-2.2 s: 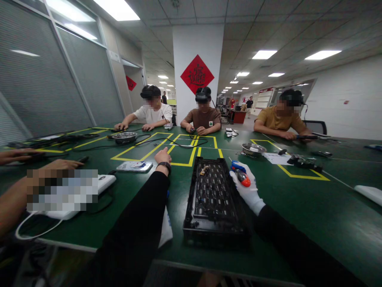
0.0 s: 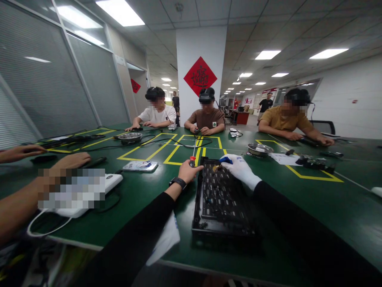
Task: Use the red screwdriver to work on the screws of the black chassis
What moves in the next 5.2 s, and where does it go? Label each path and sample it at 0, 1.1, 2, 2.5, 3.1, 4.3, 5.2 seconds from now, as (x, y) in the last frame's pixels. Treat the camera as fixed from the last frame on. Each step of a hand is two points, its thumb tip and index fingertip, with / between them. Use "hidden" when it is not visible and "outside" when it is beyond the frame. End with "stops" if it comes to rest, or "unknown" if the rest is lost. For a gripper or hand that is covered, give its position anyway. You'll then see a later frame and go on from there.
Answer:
red and black screwdriver: (193, 159) (201, 161) stops
small gold-brown circuit board: (217, 168) (225, 171) (213, 212) stops
right hand: (223, 165)/(221, 163) (234, 170)/(232, 167) (223, 207)/(226, 206) (225, 211)/(226, 211) (224, 207)/(225, 211) stops

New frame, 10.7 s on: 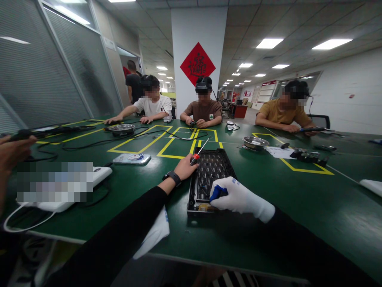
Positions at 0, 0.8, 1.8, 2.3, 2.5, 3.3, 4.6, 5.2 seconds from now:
red and black screwdriver: (195, 158) (195, 158) (195, 157) (195, 157) (196, 157) (195, 158) (205, 158) (202, 155)
left hand: (197, 164)/(195, 162) (198, 164)/(195, 162) (197, 164)/(195, 162) (197, 164)/(195, 162) (197, 164)/(195, 162) (198, 164)/(195, 162) (210, 166)/(207, 162) (206, 161)/(203, 159)
right hand: (214, 204)/(215, 203) (213, 203)/(215, 203) (223, 180)/(205, 182) (225, 163)/(226, 170) (221, 155)/(224, 169) (211, 171)/(211, 170) (211, 169)/(210, 152) (214, 168)/(215, 166)

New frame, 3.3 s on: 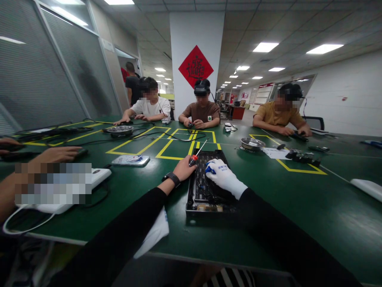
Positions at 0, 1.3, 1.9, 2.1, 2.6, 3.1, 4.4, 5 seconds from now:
red and black screwdriver: (194, 159) (203, 159) (200, 156) (201, 157) (202, 158) (201, 157) (196, 159) (196, 158)
left hand: (196, 166)/(194, 164) (208, 167)/(205, 163) (204, 163)/(201, 160) (204, 163)/(202, 160) (205, 164)/(203, 161) (203, 162)/(200, 160) (198, 164)/(193, 163) (198, 164)/(193, 163)
right hand: (209, 172)/(209, 171) (209, 170)/(208, 153) (212, 169)/(213, 167) (210, 168)/(212, 168) (211, 166)/(209, 164) (209, 170)/(208, 170) (199, 201)/(198, 196) (198, 200)/(197, 194)

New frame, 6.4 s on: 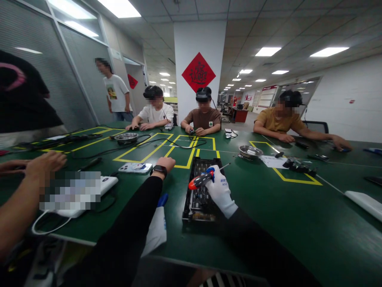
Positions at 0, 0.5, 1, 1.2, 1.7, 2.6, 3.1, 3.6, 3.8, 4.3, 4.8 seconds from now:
red and black screwdriver: (202, 180) (208, 177) (208, 178) (208, 178) (209, 177) (210, 178) (212, 177) (234, 173) (235, 172) (234, 170) (231, 170)
right hand: (207, 175)/(208, 174) (211, 172)/(213, 174) (209, 171)/(212, 173) (209, 171)/(212, 173) (209, 171)/(212, 173) (210, 172)/(212, 172) (211, 171)/(213, 172) (220, 166)/(213, 169) (223, 165)/(214, 169) (223, 166)/(213, 173) (221, 166)/(211, 173)

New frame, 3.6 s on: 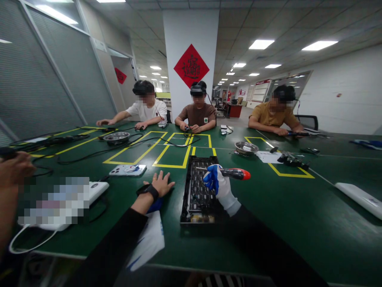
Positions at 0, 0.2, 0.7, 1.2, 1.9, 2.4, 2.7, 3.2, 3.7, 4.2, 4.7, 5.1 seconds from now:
red and black screwdriver: (232, 173) (233, 172) (232, 170) (229, 170) (227, 170) (224, 171) (228, 168) (224, 162) (212, 162) (208, 167) stops
left hand: (174, 180)/(171, 173) (177, 183)/(175, 174) (184, 177)/(181, 171) (184, 176)/(183, 176) (185, 175)/(184, 175) (183, 176)/(183, 176) (187, 177)/(189, 176) (189, 174)/(182, 185) (191, 202)/(192, 198) (192, 204)/(196, 203) (193, 207)/(196, 205) (188, 202)/(191, 202)
right hand: (217, 167)/(210, 170) (220, 165)/(211, 169) (220, 167)/(210, 174) (219, 167)/(208, 174) (212, 166)/(207, 172) (209, 169)/(204, 172) (213, 169)/(207, 175) (217, 168)/(210, 165) (207, 175)/(202, 167) (205, 180)/(200, 175) (209, 180)/(199, 178) (206, 182)/(200, 183)

